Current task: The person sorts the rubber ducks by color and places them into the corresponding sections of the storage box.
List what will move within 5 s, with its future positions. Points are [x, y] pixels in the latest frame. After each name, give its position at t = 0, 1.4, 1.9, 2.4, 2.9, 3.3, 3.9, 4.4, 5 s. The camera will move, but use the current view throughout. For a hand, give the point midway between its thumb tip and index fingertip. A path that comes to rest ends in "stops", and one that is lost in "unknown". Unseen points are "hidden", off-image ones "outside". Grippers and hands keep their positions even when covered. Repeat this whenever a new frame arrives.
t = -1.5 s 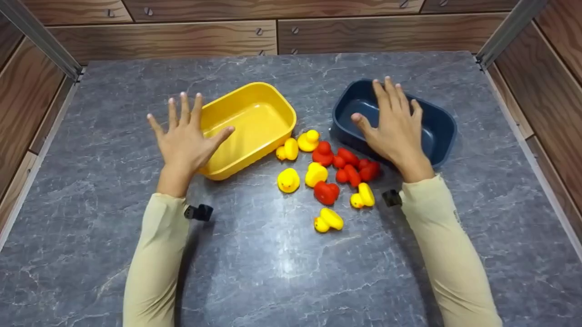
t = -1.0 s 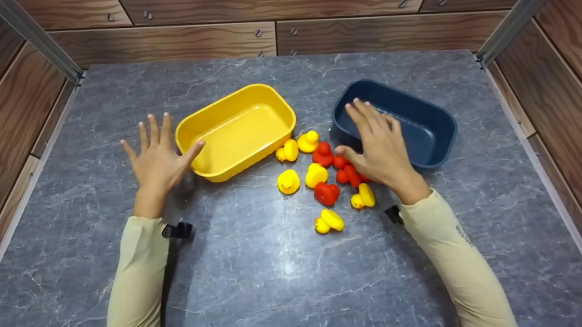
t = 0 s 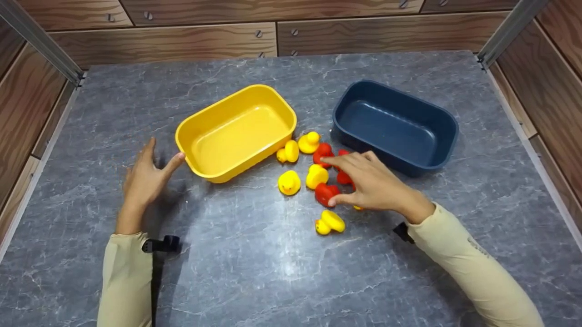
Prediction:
red rubber duck: [326, 193] [327, 194] [327, 194] [322, 174] [304, 153] [281, 136] [273, 114] [268, 115] [213, 167]
left hand: [179, 150] [194, 158] [198, 159] stops
right hand: [332, 187] [334, 199] [334, 198] [332, 178] [314, 159] [292, 140] [283, 119] [279, 114] [295, 122]

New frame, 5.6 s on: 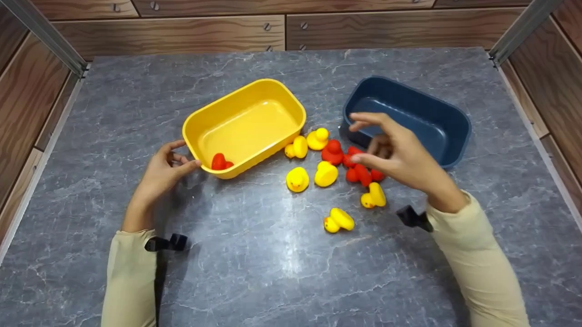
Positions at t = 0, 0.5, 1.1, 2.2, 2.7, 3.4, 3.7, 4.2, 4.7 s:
red rubber duck: [358, 174] [358, 174] [358, 174] [359, 175] [358, 174] [358, 175] [357, 175] [348, 161] [334, 138]
right hand: [358, 145] [382, 160] [380, 172] [364, 181] [365, 180] [368, 179] [365, 175] [358, 164] [346, 141]

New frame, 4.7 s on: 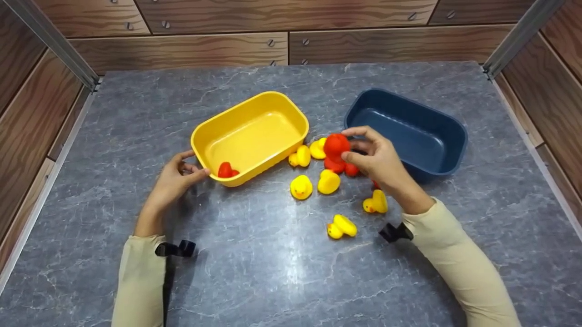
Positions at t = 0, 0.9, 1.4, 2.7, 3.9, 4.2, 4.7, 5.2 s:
red rubber duck: [336, 146] [290, 123] [275, 119] [276, 146] stops
right hand: [347, 149] [304, 128] [290, 124] [342, 118] [386, 165] [390, 175] [389, 179] [387, 179]

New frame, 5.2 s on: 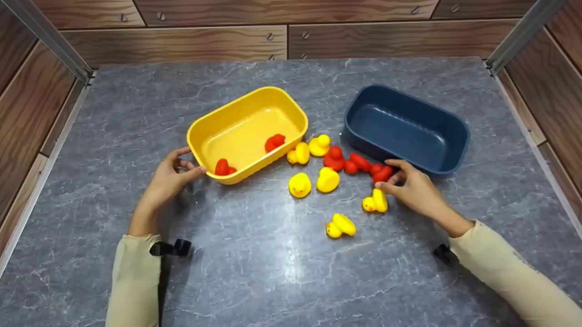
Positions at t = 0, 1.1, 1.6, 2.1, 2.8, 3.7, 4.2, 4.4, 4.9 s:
red rubber duck: [382, 173] [384, 171] [385, 150] [350, 118] [302, 89] [260, 108] [256, 154] stops
right hand: [387, 177] [389, 177] [389, 157] [355, 126] [308, 97] [269, 115] [286, 113] [298, 114] [330, 132]

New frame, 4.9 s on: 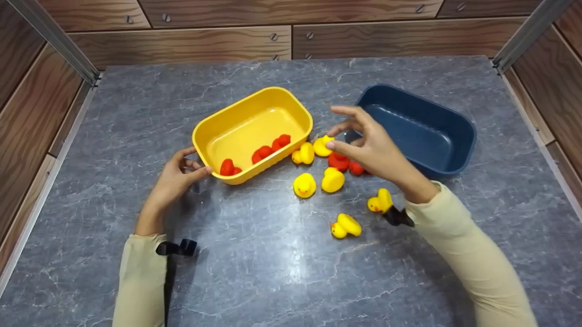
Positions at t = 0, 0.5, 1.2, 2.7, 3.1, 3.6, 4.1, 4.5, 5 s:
red rubber duck: [357, 168] [357, 168] [357, 168] [361, 168] [358, 162] [345, 150] [323, 139] [289, 130] [267, 120]
right hand: [335, 132] [355, 154] [367, 170] [368, 172] [363, 167] [351, 156] [330, 145] [297, 135] [278, 127]

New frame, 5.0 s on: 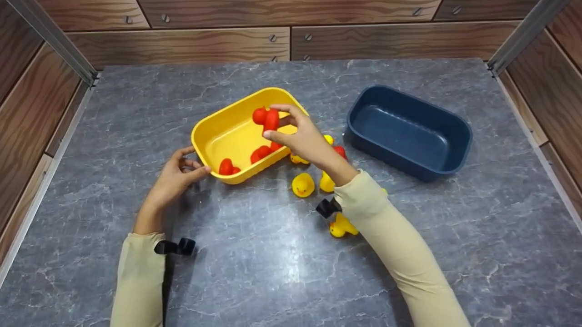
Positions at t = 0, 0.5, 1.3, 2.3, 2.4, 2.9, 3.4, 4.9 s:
red rubber duck: [266, 120] [259, 117] [216, 142] stops
right hand: [277, 126] [271, 124] [290, 122] [327, 146] [330, 148] [342, 156] [346, 162] [345, 159]

